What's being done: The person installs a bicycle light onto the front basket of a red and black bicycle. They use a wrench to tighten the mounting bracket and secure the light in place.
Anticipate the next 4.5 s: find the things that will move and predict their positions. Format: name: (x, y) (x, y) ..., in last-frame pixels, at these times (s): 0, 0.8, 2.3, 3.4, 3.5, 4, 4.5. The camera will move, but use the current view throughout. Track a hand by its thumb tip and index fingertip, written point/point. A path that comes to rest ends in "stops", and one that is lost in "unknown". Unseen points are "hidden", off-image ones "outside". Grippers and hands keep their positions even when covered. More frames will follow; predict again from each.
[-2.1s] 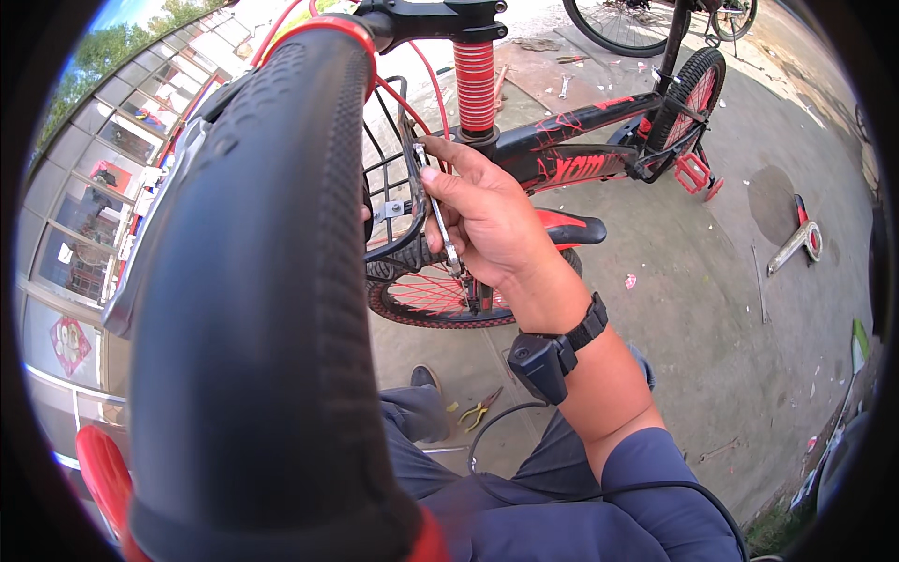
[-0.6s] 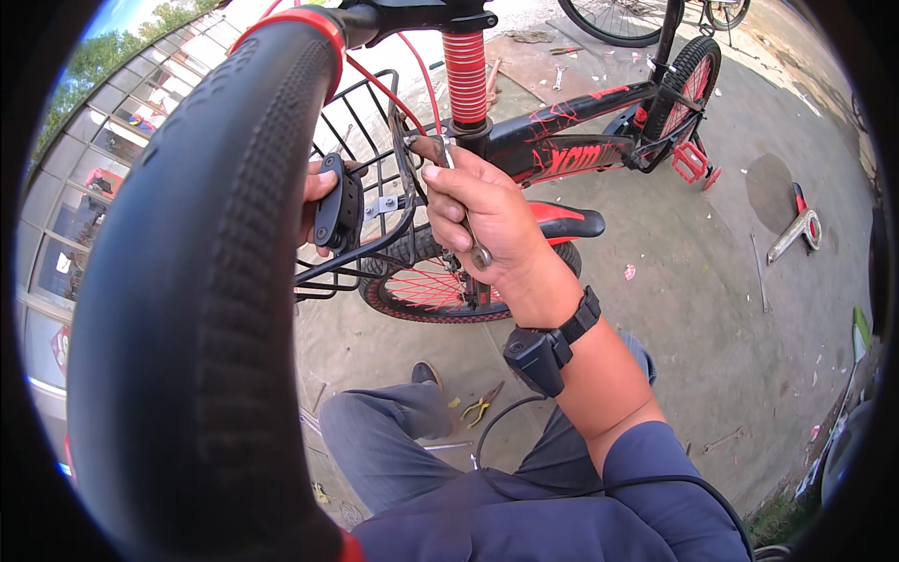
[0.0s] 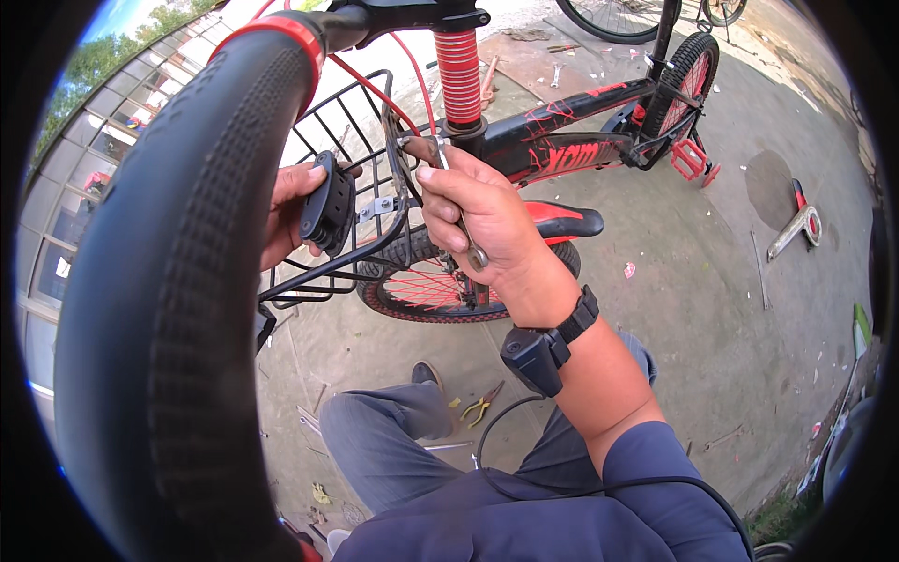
small silver wrench: (461, 214) (456, 213) (452, 211) (454, 209) (452, 209) (447, 203) (462, 144)
left hand: (324, 167)/(359, 174) (311, 166)/(355, 181) (339, 209)/(333, 152) (324, 154)/(352, 157) (332, 164)/(354, 157) (330, 194)/(333, 157) (326, 168)/(340, 166)
right hand: (424, 169)/(404, 151) (421, 169)/(398, 151) (417, 169)/(398, 152) (421, 167)/(400, 147) (417, 168)/(397, 147) (411, 173)/(396, 147) (450, 156)/(447, 116)

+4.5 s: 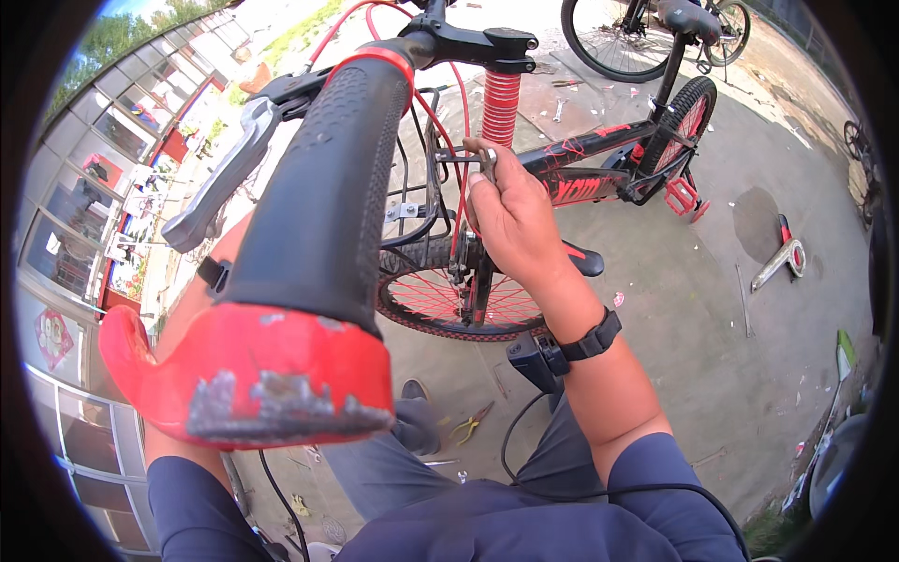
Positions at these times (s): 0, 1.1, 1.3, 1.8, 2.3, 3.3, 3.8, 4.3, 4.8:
black folding hex key multi-tool: hidden (411, 243) (408, 238) (369, 204) (377, 205) (375, 200) (382, 207) (388, 213) (383, 202)
small silver wrench: (487, 171) (539, 205) (534, 206) (532, 207) (527, 211) (527, 212) (518, 215) (534, 210) (536, 210)
left hand: (356, 179)/(364, 179) (407, 212)/(419, 233) (401, 203)/(415, 225) (372, 159)/(379, 182) (378, 163)/(387, 182) (379, 157)/(385, 184) (367, 178)/(370, 146) (390, 179)/(394, 186) (378, 155)/(388, 174)
right hand: (477, 181)/(475, 145) (448, 176)/(448, 157) (442, 179)/(443, 159) (455, 180)/(459, 159) (440, 175)/(442, 149) (441, 173)/(432, 141) (434, 180)/(425, 152) (456, 176)/(455, 156) (457, 178)/(457, 154)

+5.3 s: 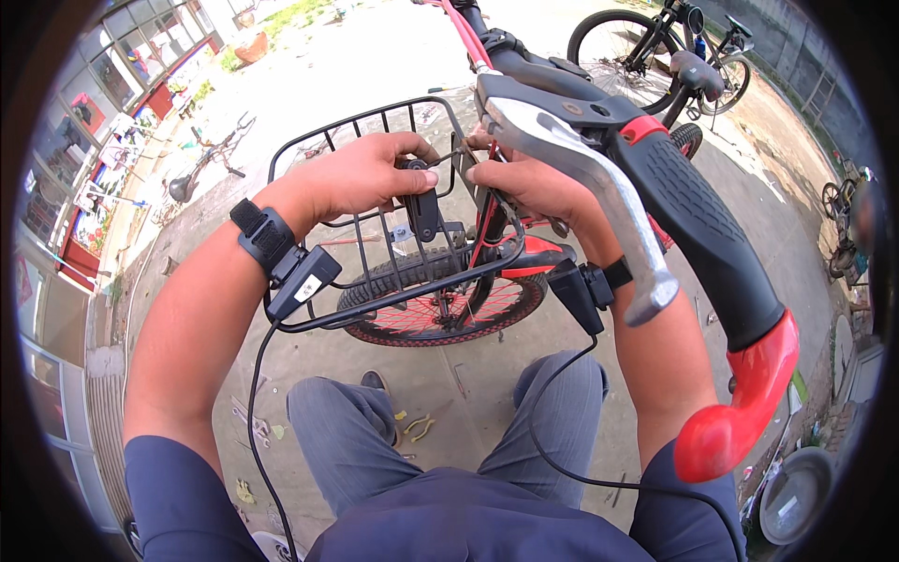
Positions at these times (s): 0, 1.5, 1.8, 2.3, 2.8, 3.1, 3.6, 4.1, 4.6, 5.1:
black folding hex key multi-tool: (421, 201) (417, 195) (403, 167) (419, 191) (413, 184) (396, 174) (417, 190) (417, 172) (411, 195) (418, 193)
left hand: (435, 174)/(430, 171) (434, 185)/(434, 159) (409, 179)/(421, 144) (428, 153)/(434, 164) (429, 177)/(436, 148) (413, 168)/(420, 141) (424, 141)/(434, 160) (415, 182)/(433, 151) (432, 162)/(425, 164) (432, 144)/(437, 159)

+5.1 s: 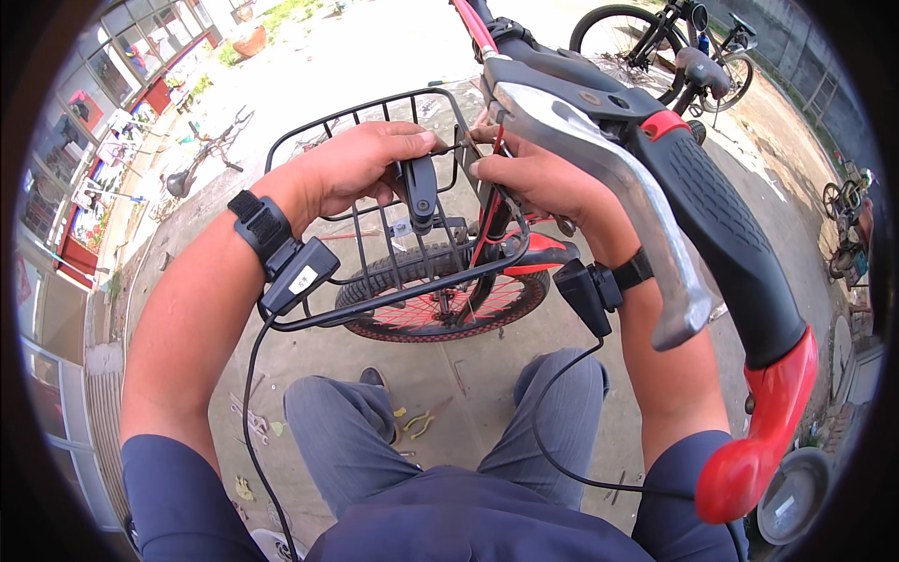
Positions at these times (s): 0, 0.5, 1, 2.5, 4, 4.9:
black folding hex key multi-tool: (420, 188) (420, 165) (414, 190) (414, 189) (419, 185) (418, 176)
left hand: (436, 138)/(441, 153) (419, 174)/(439, 140) (441, 163)/(432, 155) (441, 155)/(429, 157) (448, 146)/(435, 159) (432, 188)/(439, 145)

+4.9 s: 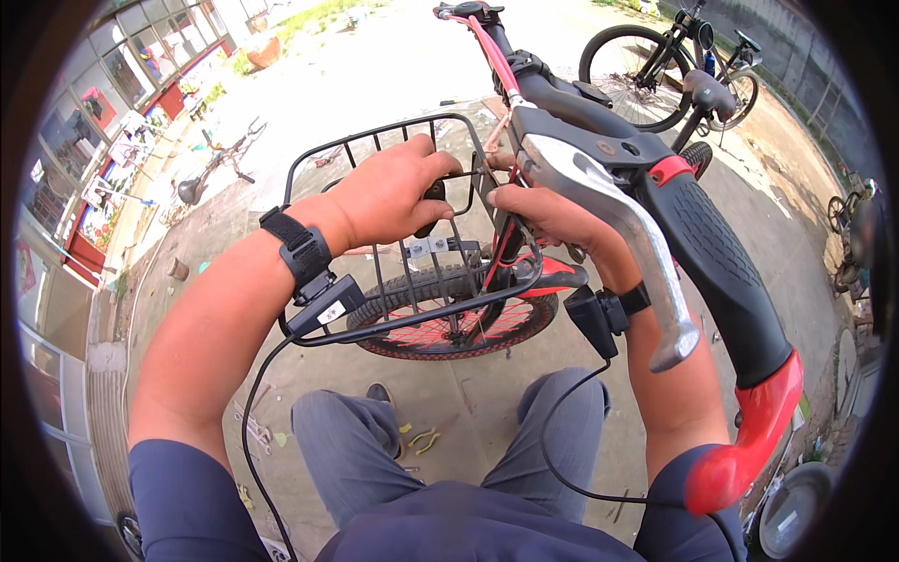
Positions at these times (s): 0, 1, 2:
black folding hex key multi-tool: (431, 201) (267, 395) (392, 433)
small silver wrench: (559, 243) (534, 398) (413, 455)
left hand: (445, 213)/(452, 172) (234, 376)/(251, 364) (354, 466)/(344, 451)
right hand: (489, 193)/(484, 166) (503, 360)/(493, 352) (386, 450)/(393, 436)

